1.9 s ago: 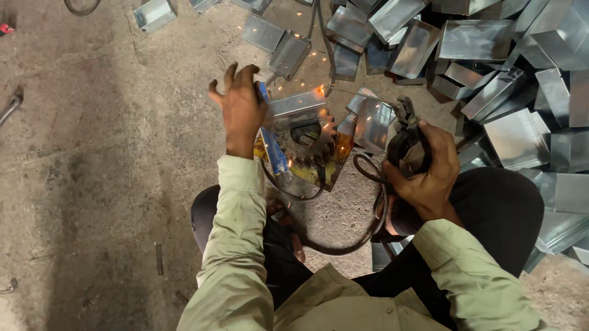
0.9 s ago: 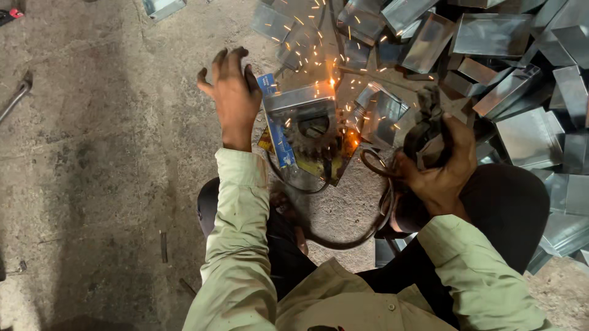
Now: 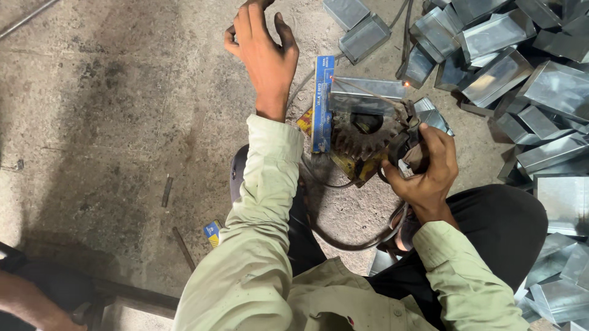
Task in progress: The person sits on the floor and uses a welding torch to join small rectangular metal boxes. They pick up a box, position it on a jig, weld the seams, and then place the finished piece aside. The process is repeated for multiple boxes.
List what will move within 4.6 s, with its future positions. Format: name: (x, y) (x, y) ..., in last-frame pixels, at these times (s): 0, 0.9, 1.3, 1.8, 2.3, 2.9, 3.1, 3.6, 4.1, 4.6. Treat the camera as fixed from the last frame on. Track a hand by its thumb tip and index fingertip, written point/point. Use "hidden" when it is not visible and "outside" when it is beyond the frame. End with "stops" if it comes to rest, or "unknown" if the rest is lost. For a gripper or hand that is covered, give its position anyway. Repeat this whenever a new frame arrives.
welding electrode holder with rod: (408, 138) (408, 143) (408, 137) (421, 130) (437, 139) (487, 144) (494, 147) (503, 145) (501, 151) (459, 164)
small rectangular sheet-metal box: (367, 96) (367, 96) (367, 96) (367, 96) (367, 96) (348, 108) (353, 119) (359, 119) (347, 86) (336, 84)
left hand: (278, 19)/outside (283, 17)/(267, 1) (285, 18)/(274, 1) outside (295, 8)/outside (358, 103)/(358, 95) (371, 125)/(368, 119) (387, 140)/(387, 131) (346, 88)/(340, 83) (330, 78)/(326, 83)
right hand: (386, 160)/(421, 126) (388, 161)/(422, 126) (388, 158)/(423, 124) (399, 153)/(439, 120) (411, 157)/(459, 130) (443, 160)/(509, 145) (451, 161)/(514, 145) (467, 159)/(543, 150) (459, 166)/(529, 154) (429, 180)/(483, 160)

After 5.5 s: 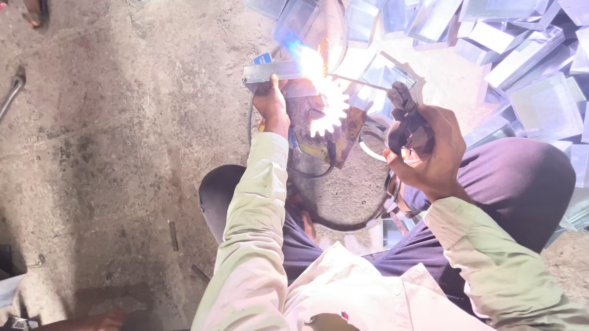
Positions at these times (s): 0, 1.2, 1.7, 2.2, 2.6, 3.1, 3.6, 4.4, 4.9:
welding electrode holder with rod: (408, 120) (422, 117) (463, 110) (486, 106) (538, 106) outside outside (435, 69) (394, 108)
small rectangular sheet-metal box: (281, 77) (287, 70) (290, 80) (271, 73) (287, 104) hidden hidden hidden hidden
small rectangular sheet-metal box: (379, 102) (379, 102) (379, 102) (379, 102) (379, 102) (379, 102) (380, 83) (264, 127) (275, 103)
left hand: (274, 76)/(276, 80) (278, 68)/(281, 72) (282, 78)/(282, 79) (266, 73)/(266, 74) (276, 85)/(276, 87) outside (369, 91)/(362, 88) (241, 126)/(238, 105) (265, 116)/(262, 88)
right hand: (390, 147)/(416, 111) (398, 145)/(434, 105) (428, 139)/(484, 99) (447, 143)/(517, 108) (487, 139)/(564, 107) (569, 111)/outside (563, 97)/outside (437, 58)/(449, 45) (370, 123)/(404, 96)

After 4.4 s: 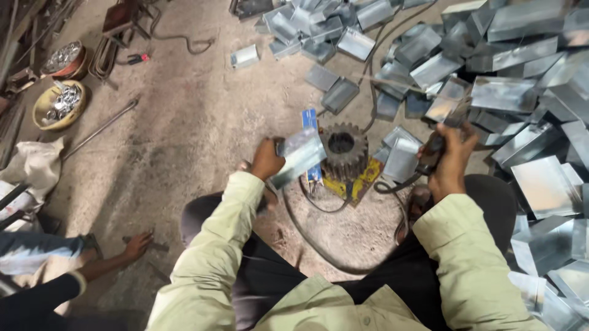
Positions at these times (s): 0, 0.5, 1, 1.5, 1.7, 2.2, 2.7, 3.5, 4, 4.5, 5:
welding electrode holder with rod: (444, 138) (406, 163) (390, 168) (385, 163) (391, 167) (397, 168) (398, 164) (406, 165) (325, 167) (321, 162) (325, 162)
small rectangular sheet-metal box: (296, 156) (297, 136) (291, 120) (299, 121) (299, 121) (299, 119) (301, 117) (299, 115) (282, 121) (270, 122) (276, 122)
left hand: (279, 156)/(282, 140) (301, 156)/(305, 134) (306, 154)/(308, 132) (307, 167)/(311, 137) (308, 163)/(311, 137) (311, 161)/(312, 135) (311, 159)/(314, 134) (313, 157)/(314, 133) (318, 157)/(313, 137) (313, 161)/(312, 136) (320, 160)/(316, 135)
right hand: (443, 128)/(457, 122) (382, 170)/(415, 155) (372, 185)/(404, 157) (369, 180)/(396, 148) (376, 184)/(402, 152) (380, 184)/(408, 154) (379, 180)/(405, 150) (384, 180)/(418, 152) (320, 186)/(329, 149) (315, 182)/(323, 146) (318, 184)/(328, 149)

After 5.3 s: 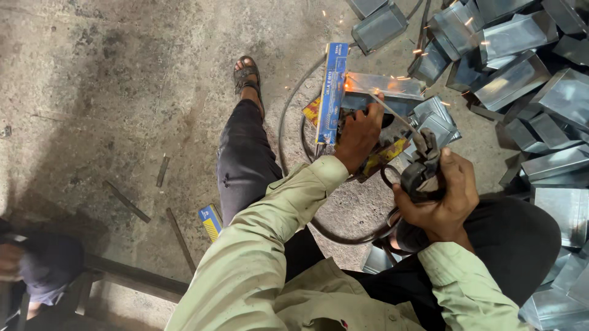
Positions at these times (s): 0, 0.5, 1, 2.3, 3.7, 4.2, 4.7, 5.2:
welding electrode holder with rod: (423, 165) (419, 159) (435, 161) (511, 167) (479, 161) (473, 161) (467, 163) (431, 157)
left hand: (368, 124)/(378, 94) (367, 120)/(377, 91) (372, 119)/(380, 94) (350, 99)/(356, 91) (324, 39)/(321, 26) (321, 50)/(321, 38) (320, 54)/(319, 45) (301, 47)/(299, 36)
right hand: (397, 180)/(442, 147) (396, 179)/(437, 143) (409, 176)/(459, 141) (469, 179)/(541, 159) (441, 174)/(506, 149) (440, 176)/(498, 148) (437, 178)/(484, 155) (398, 174)/(457, 148)

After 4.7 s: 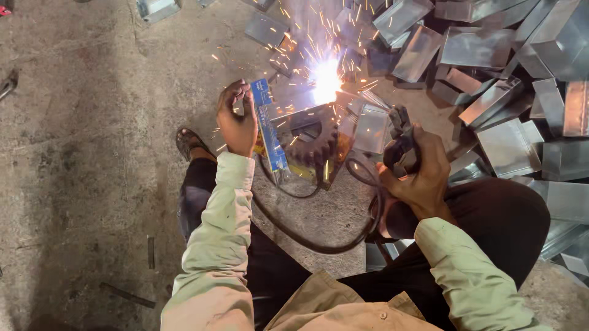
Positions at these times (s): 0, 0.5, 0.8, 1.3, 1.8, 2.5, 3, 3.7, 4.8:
welding electrode holder with rod: (401, 143) (367, 149) (349, 155) (350, 157) (354, 165) (390, 150) (424, 129) (478, 129) (480, 109)
small rectangular sheet-metal box: (300, 106) (300, 106) (300, 106) (300, 106) (300, 106) (300, 106) (298, 114) outside hidden
small rectangular sheet-metal box: (371, 129) (371, 129) (371, 129) (371, 129) (371, 129) (371, 129) (371, 129) (371, 129) (371, 99)
left hand: (248, 92)/(245, 85) (230, 92)/(225, 83) (220, 98)/(213, 90) (225, 100)/(218, 91) (232, 101)/(225, 90) (236, 103)/(228, 92) (303, 122)/(298, 101) outside (351, 97)/(341, 81)
right hand: (384, 163)/(410, 132) (348, 172)/(383, 135) (336, 178)/(360, 142) (336, 178)/(356, 142) (340, 183)/(363, 150) (365, 169)/(403, 138) (396, 145)/(446, 124) (460, 129)/(500, 129) (466, 111)/(496, 110)

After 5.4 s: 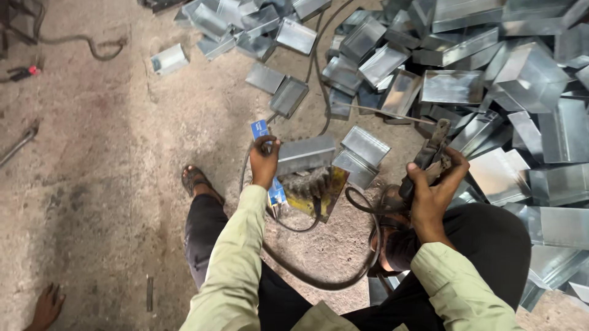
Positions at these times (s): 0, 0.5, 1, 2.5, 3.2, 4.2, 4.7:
welding electrode holder with rod: (427, 158) (391, 174) (387, 172) (385, 168) (353, 182) (341, 184) (343, 183)
small rectangular sheet-metal box: (305, 154) (294, 146) (294, 146) (294, 154) stops
left hand: (278, 143)/(272, 139) (293, 156)/(278, 131) (265, 134)/(262, 126) (247, 134)/(245, 131) (216, 139)/(219, 132) (223, 142)/(231, 134) (226, 143)/(232, 136)
right hand: (411, 166)/(447, 148) (371, 191)/(404, 161) (368, 190)/(400, 160) (367, 189)/(394, 158) (340, 202)/(360, 169) (333, 206)/(344, 171) (335, 204)/(346, 170)

